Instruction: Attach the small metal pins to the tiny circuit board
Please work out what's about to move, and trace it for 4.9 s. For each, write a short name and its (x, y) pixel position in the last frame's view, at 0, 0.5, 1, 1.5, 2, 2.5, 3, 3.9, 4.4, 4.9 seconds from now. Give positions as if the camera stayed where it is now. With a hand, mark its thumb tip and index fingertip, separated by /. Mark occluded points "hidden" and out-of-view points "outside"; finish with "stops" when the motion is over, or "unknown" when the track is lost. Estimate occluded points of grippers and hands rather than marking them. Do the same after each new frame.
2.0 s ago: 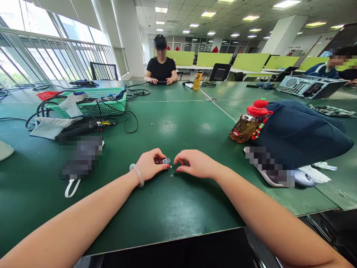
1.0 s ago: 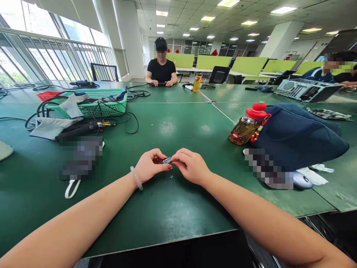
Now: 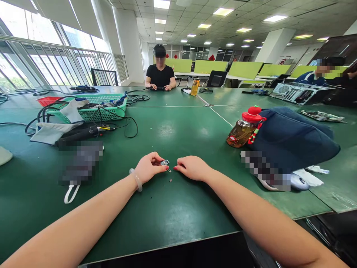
tiny circuit board: (165, 162) (164, 162) (164, 161) (163, 162) (164, 163) (163, 162) (167, 170) (164, 165) (166, 165) (166, 165)
left hand: (169, 168)/(161, 162) (169, 168)/(161, 162) (169, 166)/(161, 162) (168, 167)/(161, 162) (169, 168)/(162, 163) (168, 168)/(161, 162) (173, 176)/(165, 170) (170, 171)/(162, 165) stops
right hand: (174, 167)/(181, 170) (175, 168)/(180, 169) (169, 173)/(171, 172) (170, 170)/(171, 171) (172, 180)/(171, 179) (169, 173)/(171, 174) (170, 168)/(170, 169) (173, 173)/(166, 166) (183, 181)/(181, 175) (176, 174)/(179, 174)

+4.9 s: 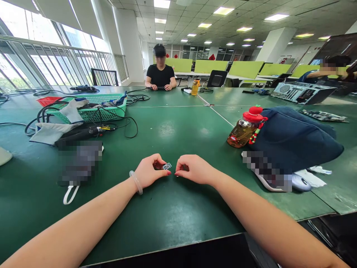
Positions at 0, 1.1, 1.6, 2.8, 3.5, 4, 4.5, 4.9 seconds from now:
tiny circuit board: (167, 166) (165, 169) (167, 166) (168, 169) (167, 169) (166, 165) (162, 168) (140, 158)
small metal pin: (177, 176) (177, 176) (173, 174) (173, 163) hidden hidden hidden hidden
left hand: (171, 173)/(163, 167) (170, 174)/(162, 167) (171, 172)/(164, 167) (173, 176)/(164, 169) (173, 176)/(165, 169) (171, 170)/(165, 164) (166, 170)/(167, 166) (116, 156)/(122, 152)
right hand: (177, 175)/(180, 175) (172, 171)/(170, 168) (175, 175)/(179, 174) (178, 161)/(178, 163) (172, 167)/(172, 168) (170, 168)/(172, 167) (164, 175)/(170, 172) (174, 162)/(177, 165)

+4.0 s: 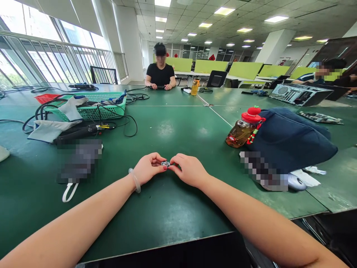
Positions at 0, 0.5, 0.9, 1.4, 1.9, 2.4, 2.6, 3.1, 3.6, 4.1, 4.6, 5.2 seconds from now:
tiny circuit board: (166, 164) (162, 167) (140, 157) (117, 147) (155, 158) (163, 162) (158, 157) hidden hidden hidden hidden hidden
left hand: (170, 169)/(165, 163) (165, 169)/(166, 165) (115, 155)/(121, 151) (123, 147)/(124, 145) (161, 158)/(162, 154) (168, 163)/(170, 160) (160, 156)/(162, 154) (128, 147)/(131, 144) (161, 159)/(166, 155) (161, 161)/(166, 162) (155, 156)/(159, 156) (163, 154)/(168, 153)
right hand: (169, 167)/(171, 165) (163, 173)/(169, 171) (173, 161)/(176, 164) (172, 163)/(173, 166) (170, 173)/(169, 169) (170, 172)/(167, 164) (169, 171)/(166, 166) (172, 170)/(172, 170) (175, 165)/(173, 164) (171, 165)/(170, 167) (171, 167)/(171, 168) (170, 161)/(170, 164)

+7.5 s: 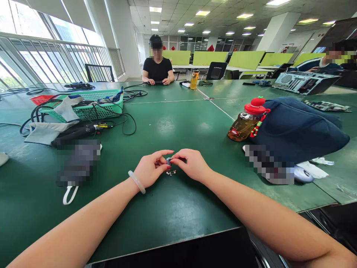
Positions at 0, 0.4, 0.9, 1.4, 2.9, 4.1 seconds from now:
left hand: (169, 166)/(172, 153) (169, 166)/(172, 153) (168, 169)/(174, 156) (166, 163)/(168, 157) (166, 166)/(164, 162) (170, 170)/(165, 165)
right hand: (171, 160)/(171, 162) (171, 160)/(172, 163) (172, 167)/(171, 168) (177, 169)/(176, 172) (171, 173)/(173, 171) (173, 168)/(171, 168)

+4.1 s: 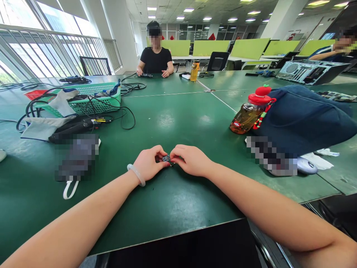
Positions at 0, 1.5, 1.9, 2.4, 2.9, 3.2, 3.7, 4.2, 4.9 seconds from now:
tiny circuit board: (166, 159) (166, 156) (166, 157) (166, 156) (162, 151) (165, 154) stops
left hand: (170, 163)/(165, 159) (172, 164)/(164, 158) (173, 164)/(164, 158) (171, 163)/(162, 156) (167, 156)/(160, 151) (170, 160)/(163, 154) (170, 164)/(164, 158) (172, 166)/(164, 159) (170, 161)/(168, 154)

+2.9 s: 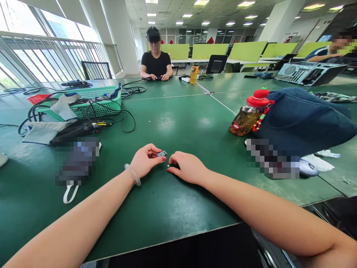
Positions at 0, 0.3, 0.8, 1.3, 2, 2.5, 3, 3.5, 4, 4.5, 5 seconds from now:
tiny circuit board: (162, 154) (165, 157) (166, 161) (165, 162) (166, 159) (156, 156) hidden hidden hidden hidden hidden
left hand: (167, 159)/(160, 154) (169, 163)/(163, 158) (170, 168)/(164, 161) (172, 170)/(164, 163) (170, 164)/(168, 157) (159, 157)/(161, 153) (114, 152)/(120, 148) (125, 142)/(128, 142) (163, 152)/(167, 151) (165, 153)/(169, 154) (164, 150)/(166, 153)
right hand: (168, 169)/(171, 165) (173, 164)/(175, 167) (177, 160)/(177, 163) (172, 160)/(169, 162) (168, 163)/(171, 160) (165, 167)/(169, 163) (170, 161)/(171, 161) (170, 164)/(169, 163) (170, 166)/(169, 153) (169, 176)/(165, 155) (169, 170)/(165, 170)

